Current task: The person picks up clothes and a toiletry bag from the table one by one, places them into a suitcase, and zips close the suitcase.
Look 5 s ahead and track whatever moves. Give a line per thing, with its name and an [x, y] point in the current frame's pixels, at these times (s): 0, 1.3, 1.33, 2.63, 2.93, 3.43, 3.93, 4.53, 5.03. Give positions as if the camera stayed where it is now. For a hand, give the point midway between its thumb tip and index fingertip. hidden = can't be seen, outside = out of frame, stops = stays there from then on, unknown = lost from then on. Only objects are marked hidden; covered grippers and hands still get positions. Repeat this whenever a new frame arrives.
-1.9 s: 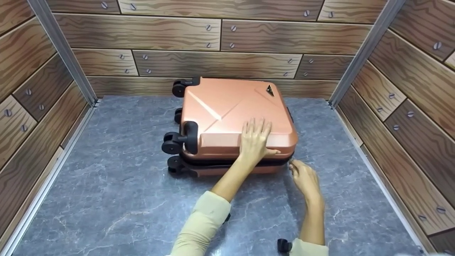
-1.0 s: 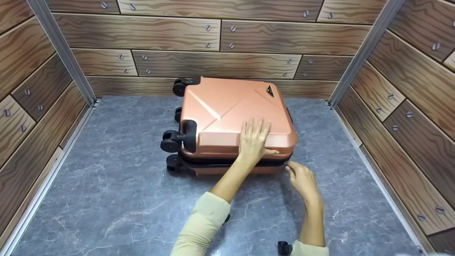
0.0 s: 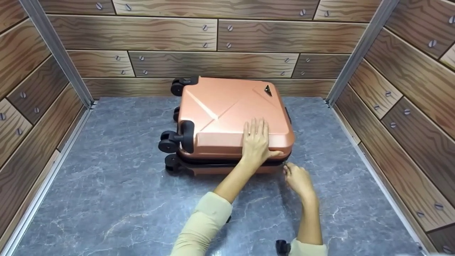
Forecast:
left hand: [279, 141] [279, 141] [279, 140] [221, 139] [220, 140] [223, 140] stops
right hand: [289, 172] [278, 173] [276, 174] [272, 175] [272, 173] [273, 167] [275, 169] [273, 169] [269, 170]

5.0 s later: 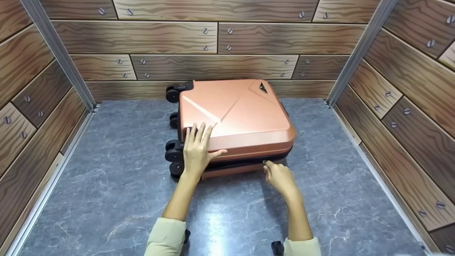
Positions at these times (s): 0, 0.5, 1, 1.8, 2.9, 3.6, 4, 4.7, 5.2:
right hand: [270, 170] [265, 171] [255, 173] [252, 174] [240, 176] [239, 177] [235, 178] [219, 181] [222, 179]

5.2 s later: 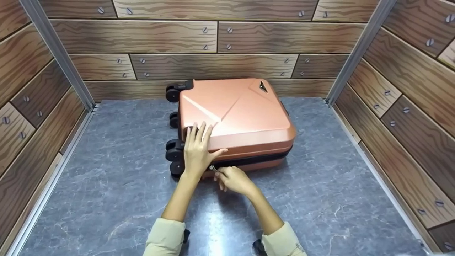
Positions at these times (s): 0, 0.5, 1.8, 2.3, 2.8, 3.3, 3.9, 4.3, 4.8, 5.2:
left hand: [227, 141] [222, 134] [229, 135] [242, 139] [245, 143] [222, 126] [216, 120] [217, 122] [218, 124] [218, 126]
right hand: [223, 179] [245, 157] [256, 137] [267, 129] [269, 126] [248, 137] [232, 154] [237, 153] [250, 151] [246, 149]

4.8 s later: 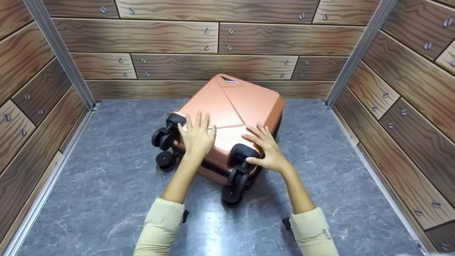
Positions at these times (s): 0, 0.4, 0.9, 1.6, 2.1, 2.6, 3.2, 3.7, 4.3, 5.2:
left hand: [219, 123] [219, 126] [217, 124] [225, 126] [229, 126] [230, 125] [231, 124] [230, 124] [230, 125] [255, 140]
right hand: [250, 151] [246, 149] [246, 147] [260, 142] [268, 137] [271, 135] [271, 134] unknown

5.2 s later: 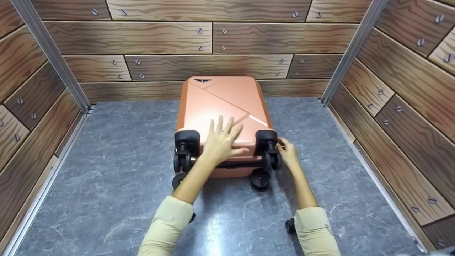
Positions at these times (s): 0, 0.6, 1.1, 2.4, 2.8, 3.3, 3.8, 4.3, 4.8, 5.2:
left hand: [250, 140] [253, 140] [253, 140] [253, 140] [241, 140] [242, 138] [242, 139] [242, 139] [240, 139] [234, 140]
right hand: [281, 144] [285, 149] [288, 154] [281, 171] [282, 172] [280, 174] [273, 176] [264, 176] [252, 176] [253, 177]

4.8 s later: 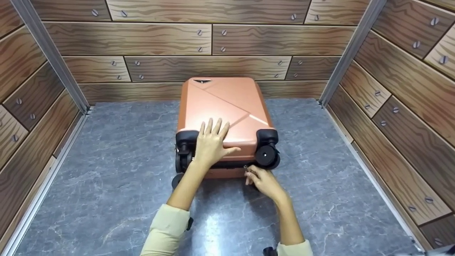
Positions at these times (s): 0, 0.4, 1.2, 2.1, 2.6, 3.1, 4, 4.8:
right hand: [252, 177] [252, 178] [251, 178] [245, 177] [243, 178] [241, 177] [225, 178] [223, 178]

